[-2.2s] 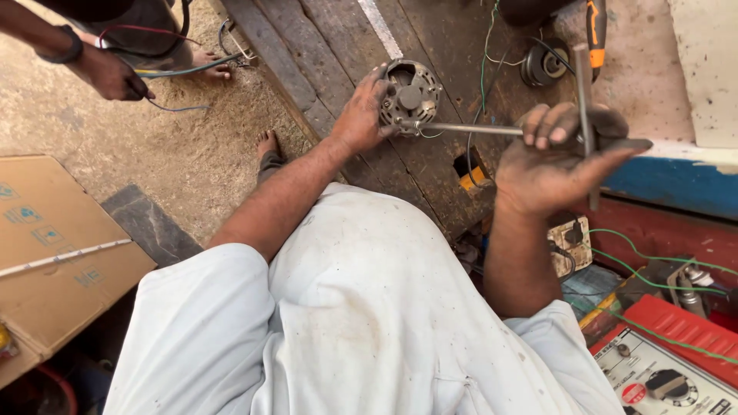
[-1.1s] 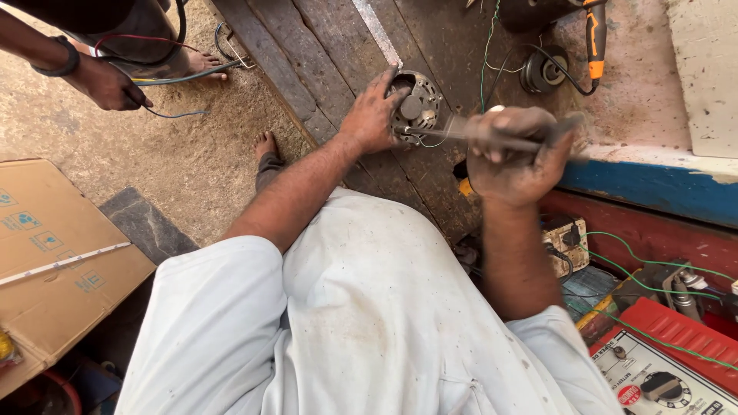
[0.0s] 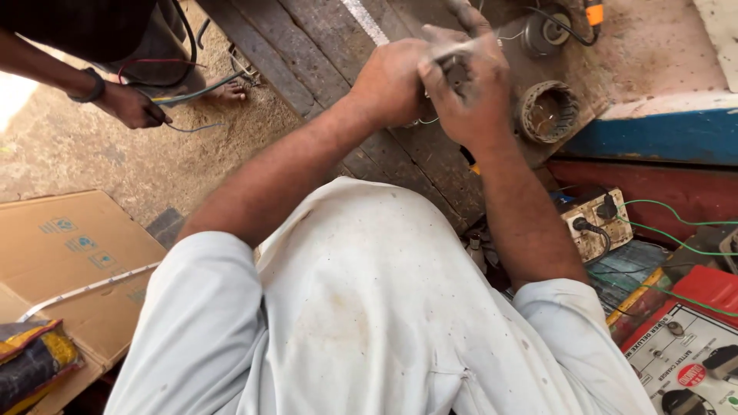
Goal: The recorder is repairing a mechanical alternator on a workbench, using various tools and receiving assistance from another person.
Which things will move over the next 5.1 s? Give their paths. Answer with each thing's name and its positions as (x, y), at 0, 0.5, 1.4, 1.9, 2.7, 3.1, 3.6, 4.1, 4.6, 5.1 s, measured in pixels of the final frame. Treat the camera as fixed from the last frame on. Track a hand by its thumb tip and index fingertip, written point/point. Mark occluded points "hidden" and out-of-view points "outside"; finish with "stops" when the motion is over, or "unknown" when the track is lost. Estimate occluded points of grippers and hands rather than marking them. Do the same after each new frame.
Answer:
round metal alternator: (415, 91) (430, 87) hidden hidden (403, 87) (402, 90) (414, 86) (416, 82) (410, 84) (411, 87)
silver T-handle socket wrench: (450, 53) (463, 47) (487, 43) (500, 47) (506, 73) (576, 115) (467, 199) (459, 195) (446, 192) (446, 192)
left hand: (441, 97)/(447, 58) (428, 90)/(434, 57) (432, 87)/(442, 50) (435, 96)/(440, 73) (373, 111)/(379, 90) (389, 120)/(401, 103) (406, 112)/(409, 107) (417, 117)/(409, 103) (398, 113)/(410, 108) (402, 114)/(408, 110)
right hand: (414, 69)/(434, 17) (420, 40)/(428, 8) (421, 39)/(430, 16) (428, 38)/(435, 16) (462, 57)/(440, 64) (549, 83)/(525, 95) (432, 184)/(444, 183) (409, 171)/(423, 161) (419, 159)/(425, 158) (424, 135)/(430, 132)

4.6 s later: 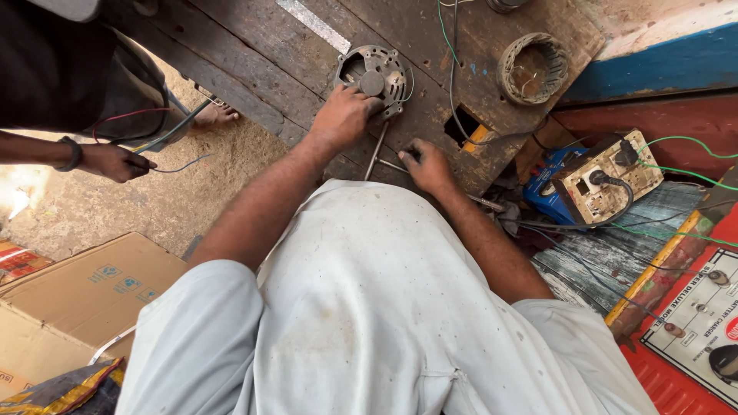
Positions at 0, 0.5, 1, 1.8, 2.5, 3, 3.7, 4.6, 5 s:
round metal alternator: (371, 83) (371, 87) (367, 86) (363, 85) (364, 88) (368, 90) (366, 93) (353, 94) (347, 94)
left hand: (367, 115)/(377, 107) (369, 116)/(375, 109) (367, 112)/(373, 107) (373, 109)/(374, 107) (371, 111)/(373, 111) (378, 111)/(380, 109) (329, 83)/(327, 78) (326, 134)/(325, 126) (334, 130)/(332, 123)
right hand: (400, 155)/(407, 151) (396, 131)/(402, 126) (394, 124)/(402, 116) (392, 125)/(397, 119) (395, 123)/(399, 118) (394, 123)/(399, 115) (374, 129)/(381, 109) stops

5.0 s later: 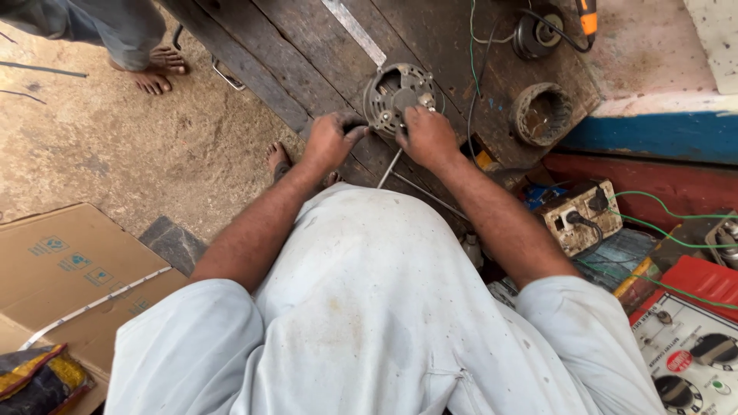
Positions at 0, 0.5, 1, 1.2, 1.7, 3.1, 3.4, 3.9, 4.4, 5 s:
wooden tool drawer with metal handle: (231, 74) (231, 74) (231, 74) (231, 74) (231, 74) (233, 97) (250, 83) (255, 86) (245, 116) (196, 112)
right hand: (398, 135)/(410, 121) (397, 138)/(408, 134) (458, 93)/(465, 86) (504, 81)/(523, 60) outside (467, 212)/(478, 204) (444, 221)/(458, 210) (424, 193)/(437, 178) (403, 171)/(412, 151) (417, 163)/(429, 146)

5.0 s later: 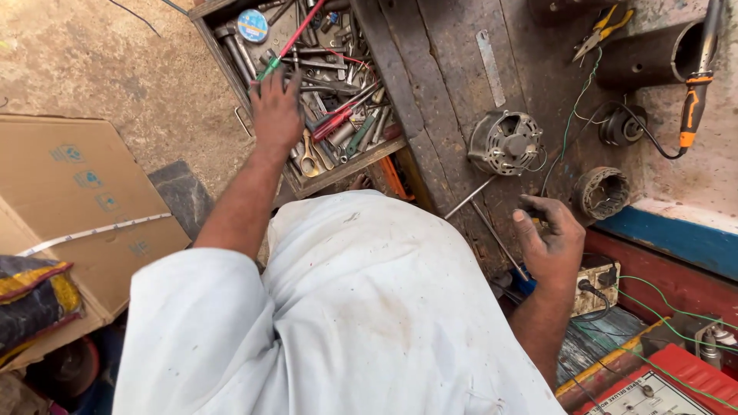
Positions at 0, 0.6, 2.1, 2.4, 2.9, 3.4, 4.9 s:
round metal alternator: (506, 143) (506, 143) (506, 143) (506, 143) (506, 143) hidden (449, 127)
silver T-handle socket wrench: (499, 240) (499, 240) (446, 92) (474, 34) (385, 54) stops
T-handle socket wrench with dark grip: hidden hidden (258, 118) (290, 151) (458, 155) (634, 160) (590, 139)
left hand: (296, 103)/(296, 75) (305, 99)/(310, 91) (220, 134)/(212, 116) (287, 168)/(284, 149) (606, 195)/(674, 188) unknown
right hand: (514, 210)/(526, 198) (514, 214)/(525, 203) (447, 98)/(467, 80) (465, 70)/(483, 43) (561, 206)/(599, 188) (684, 170)/(705, 172) (615, 145)/(623, 129)

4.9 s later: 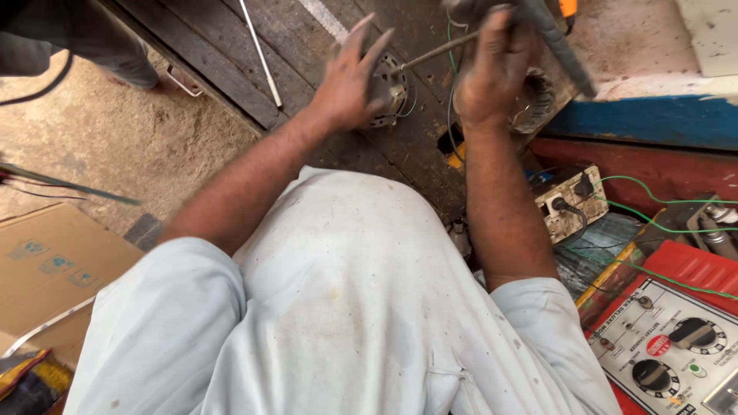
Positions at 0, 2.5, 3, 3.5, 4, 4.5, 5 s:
round metal alternator: (378, 90) (379, 94) (379, 94) (379, 94) (379, 94) (384, 68) (394, 68)
T-handle socket wrench with dark grip: (464, 40) hidden hidden hidden (465, 34) (504, 82) (544, 135)
left hand: (389, 104)/(385, 25) (435, 46)/(438, 33) (431, 38)/(430, 31) unknown
right hand: (486, 34)/(493, 14) (446, 12)/(454, 21) (447, 7)/(450, 23) (451, 7)/(453, 21) (465, 13)/(458, 20) (517, 56)/(485, 64) (588, 127)/(547, 117)

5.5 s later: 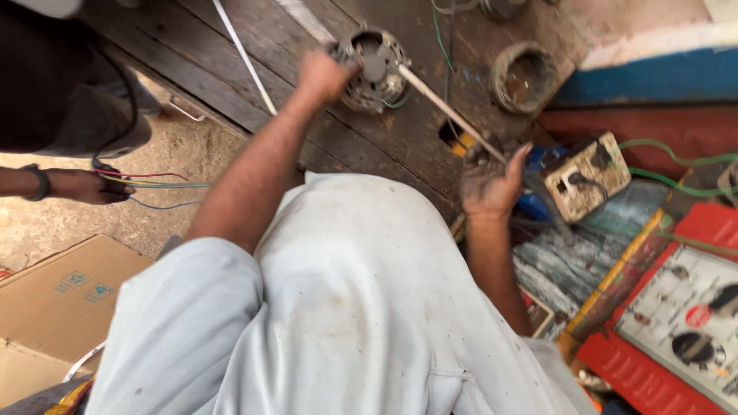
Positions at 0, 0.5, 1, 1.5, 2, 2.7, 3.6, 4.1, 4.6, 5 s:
round metal alternator: (371, 71) (354, 79) (345, 91) (354, 92) (354, 105) (330, 131) (322, 130) (323, 129) (317, 119) (313, 118)
T-handle socket wrench with dark grip: (484, 145) outside outside outside (448, 171) hidden hidden hidden (391, 126) hidden
left hand: (361, 65)/(336, 45) (350, 86)/(313, 64) (343, 77)/(315, 54) (343, 75)/(335, 56) (334, 91)/(320, 69) (323, 133)/(301, 93) (333, 132)/(298, 93) (329, 132)/(297, 92) (293, 106)/(282, 103) (281, 98)/(291, 101)
right hand: (528, 146)/(503, 136) outside outside (446, 2)/outside (477, 177)/(456, 175) (360, 114)/(363, 101) (346, 108)/(352, 96) (352, 109)/(353, 97) (389, 106)/(388, 120) (359, 92)/(351, 125)

